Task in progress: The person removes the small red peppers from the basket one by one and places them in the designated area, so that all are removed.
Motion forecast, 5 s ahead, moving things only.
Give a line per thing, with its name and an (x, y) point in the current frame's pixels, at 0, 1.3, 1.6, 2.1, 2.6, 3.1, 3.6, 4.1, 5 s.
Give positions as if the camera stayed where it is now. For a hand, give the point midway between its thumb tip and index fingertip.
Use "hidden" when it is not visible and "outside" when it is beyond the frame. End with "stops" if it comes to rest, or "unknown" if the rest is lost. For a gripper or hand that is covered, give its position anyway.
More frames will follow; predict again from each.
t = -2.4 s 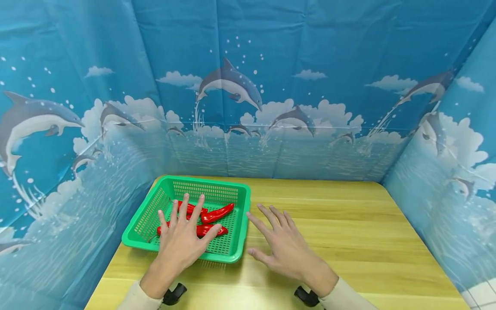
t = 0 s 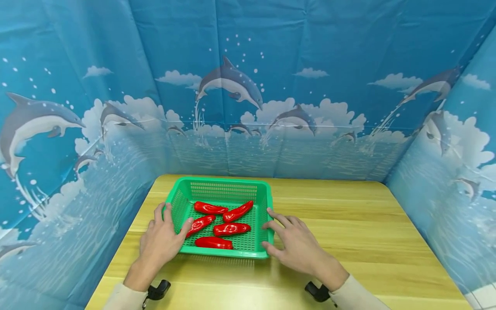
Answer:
green plastic basket: (219, 217) (247, 217) (250, 218) (261, 221) stops
small red pepper: (210, 209) (233, 209) (236, 210) (244, 213) stops
small red pepper: (238, 212) (260, 211) (262, 212) (272, 215) stops
left hand: (188, 211) (214, 217) (217, 218) (225, 219) stops
right hand: (270, 237) (304, 234) (306, 235) (315, 241) (315, 235) (296, 213) (279, 204) (267, 202) (249, 207)

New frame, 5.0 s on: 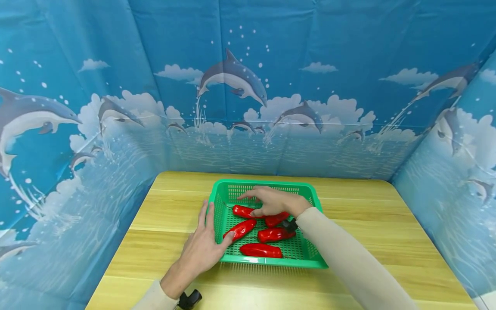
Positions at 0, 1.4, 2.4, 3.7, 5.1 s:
small red pepper: (249, 213) (247, 214) (250, 211) (265, 202) (303, 192)
right hand: (252, 207) (248, 212) (251, 209) (266, 201) (307, 191)

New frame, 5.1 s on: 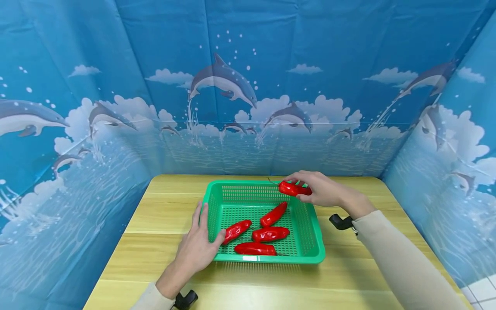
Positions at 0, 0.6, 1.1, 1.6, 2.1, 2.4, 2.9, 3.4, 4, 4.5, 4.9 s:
small red pepper: (295, 189) (310, 189) (317, 190) (322, 190) (326, 192) (328, 193) (329, 197) (330, 203) (330, 206) (329, 205) (332, 209)
right hand: (298, 189) (315, 189) (322, 190) (328, 190) (332, 191) (334, 192) (336, 196) (336, 202) stops

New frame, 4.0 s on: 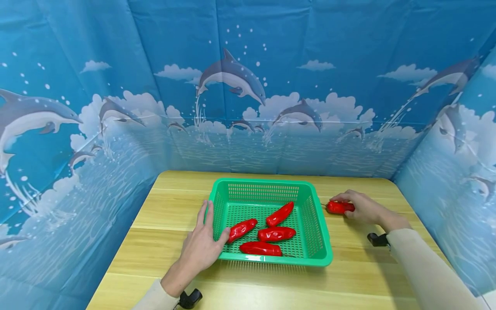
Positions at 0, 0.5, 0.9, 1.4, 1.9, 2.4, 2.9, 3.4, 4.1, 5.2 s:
right hand: (345, 207) (346, 208) (346, 206) (346, 201) (339, 197) (325, 194) (309, 198) (296, 198) (283, 204) (274, 215)

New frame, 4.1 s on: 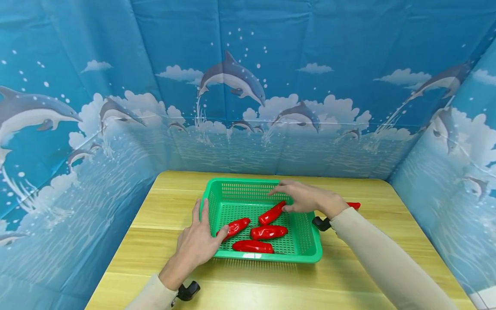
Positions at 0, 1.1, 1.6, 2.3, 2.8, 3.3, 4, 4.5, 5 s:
small red pepper: (272, 214) (272, 214) (267, 216) (268, 216) (267, 216) (269, 216) (272, 212) (278, 211) (284, 206)
right hand: (282, 203) (273, 215) (273, 218) (273, 220) (273, 219) (273, 220) (274, 216) (280, 213) (286, 208)

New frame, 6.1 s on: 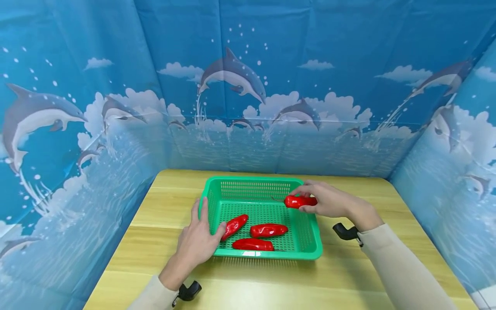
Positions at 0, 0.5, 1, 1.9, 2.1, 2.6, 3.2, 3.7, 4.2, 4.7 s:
small red pepper: (300, 201) (304, 202) (311, 202) (324, 202) (327, 202) (334, 204) (339, 208) (342, 212) (344, 216) (345, 218)
right hand: (301, 204) (305, 205) (312, 203) (326, 204) (328, 204) (333, 204) (339, 209) (343, 214) (346, 217) (349, 220)

